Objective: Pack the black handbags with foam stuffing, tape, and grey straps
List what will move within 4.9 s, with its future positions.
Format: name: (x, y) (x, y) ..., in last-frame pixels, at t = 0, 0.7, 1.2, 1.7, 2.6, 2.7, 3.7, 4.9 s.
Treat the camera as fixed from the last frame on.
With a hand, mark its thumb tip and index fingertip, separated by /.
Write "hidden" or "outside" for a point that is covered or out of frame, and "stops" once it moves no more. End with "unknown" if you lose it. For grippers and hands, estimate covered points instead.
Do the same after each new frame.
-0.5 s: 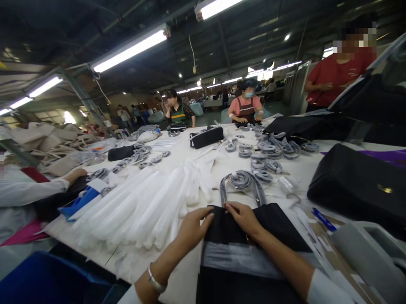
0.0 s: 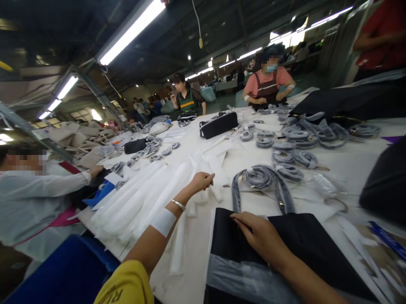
black handbag with gold clasp: (273, 266) (275, 264) (269, 249) (269, 248) (284, 279) stops
paper hang tag with string: hidden hidden hidden hidden (171, 184) (182, 204) (267, 272) (292, 286)
left hand: (214, 180)/(212, 187) (173, 208)/(178, 208) unknown
right hand: (237, 221)/(229, 217) (239, 224)/(230, 220) (241, 225)/(230, 221) (241, 225)/(230, 221) (197, 206)/(194, 177) (190, 209)/(190, 174) (244, 236)/(240, 235) (264, 245)/(245, 226)

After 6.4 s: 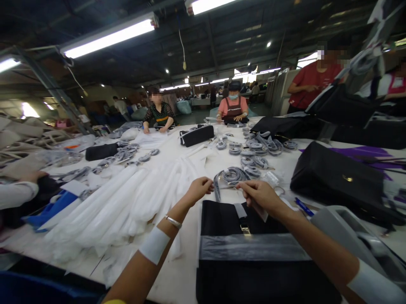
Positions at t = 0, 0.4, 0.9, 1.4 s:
paper hang tag with string: (260, 210) (247, 206) (242, 210) (222, 192)
left hand: (216, 182)/(216, 186) (221, 198)/(224, 196) (211, 194)/(211, 197) (218, 193)/(220, 184)
right hand: (238, 185)/(237, 191) (222, 198)/(226, 202) (233, 205)/(225, 194) (229, 194)/(223, 182)

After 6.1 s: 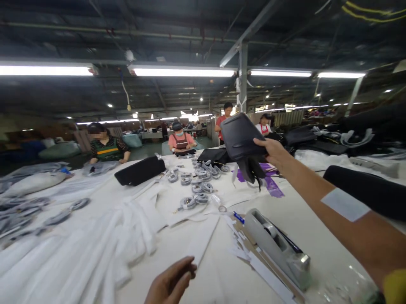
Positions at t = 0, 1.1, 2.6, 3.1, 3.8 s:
black handbag with gold clasp: (243, 144) (201, 274) hidden (204, 292) (204, 292)
white foam strip: hidden hidden (144, 213) (141, 253) (172, 231)
right hand: (252, 141)/(253, 141) (236, 300)/(224, 272) (140, 205)/(142, 209) (146, 228)/(149, 231) (215, 251)/(207, 242)

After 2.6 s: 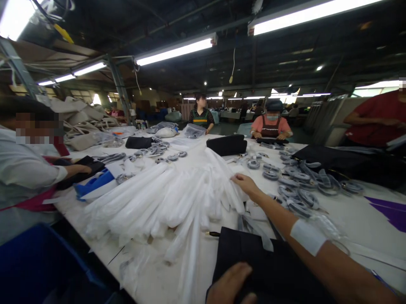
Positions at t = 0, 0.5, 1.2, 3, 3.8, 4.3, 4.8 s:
black handbag with gold clasp: hidden outside outside outside outside outside (279, 215)
white foam strip: (233, 187) (242, 228) (276, 228) outside hidden hidden hidden
right hand: (232, 179)/(231, 182) (257, 212)/(253, 214) outside/(351, 299) outside outside unknown

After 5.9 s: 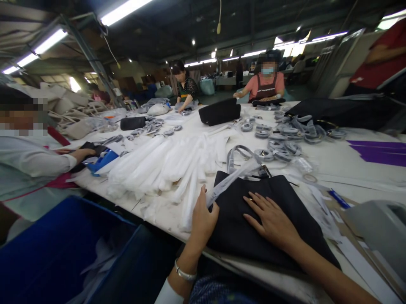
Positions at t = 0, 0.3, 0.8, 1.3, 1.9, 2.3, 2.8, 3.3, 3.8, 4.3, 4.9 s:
black handbag with gold clasp: (263, 220) (266, 222) (270, 222) (269, 226) (261, 221) (267, 220) (271, 218) (277, 220) (271, 220) stops
white foam strip: (232, 179) (225, 190) (248, 213) (254, 216) (261, 213) (249, 206) (264, 216) (246, 215) (271, 217) (260, 217) (256, 215)
left hand: (214, 202)/(205, 185) (198, 196)/(195, 185) (256, 218)/(261, 203) (254, 218)/(261, 204) (252, 217)/(259, 203) (240, 205)/(239, 189) (267, 216)/(279, 203) (274, 226)/(290, 211) (276, 211)/(279, 200) (249, 212)/(254, 210) (240, 205)/(249, 206)
right hand: (247, 217)/(244, 198) (247, 217)/(245, 198) (270, 220)/(259, 209) (338, 224)/(324, 230) outside (261, 212)/(255, 197) (223, 229)/(221, 206) (271, 252)/(264, 241) (317, 224)/(318, 228) (323, 219)/(323, 223) (312, 217)/(314, 223)

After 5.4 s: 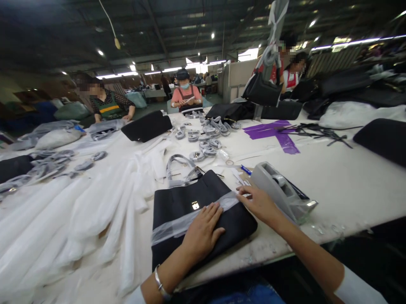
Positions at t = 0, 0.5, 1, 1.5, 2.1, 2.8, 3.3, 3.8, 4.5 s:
white foam strip: (193, 220) (189, 222) (187, 223) (186, 224) (187, 223) (189, 220) (188, 222) (188, 222) hidden
right hand: (239, 194)/(239, 195) (282, 182)/(287, 191) (328, 185)/(323, 195) (316, 225)/(316, 230) (226, 201)/(229, 200) (242, 192)/(249, 193) (298, 189)/(298, 195) (319, 210)/(318, 215) (231, 201)/(223, 190)

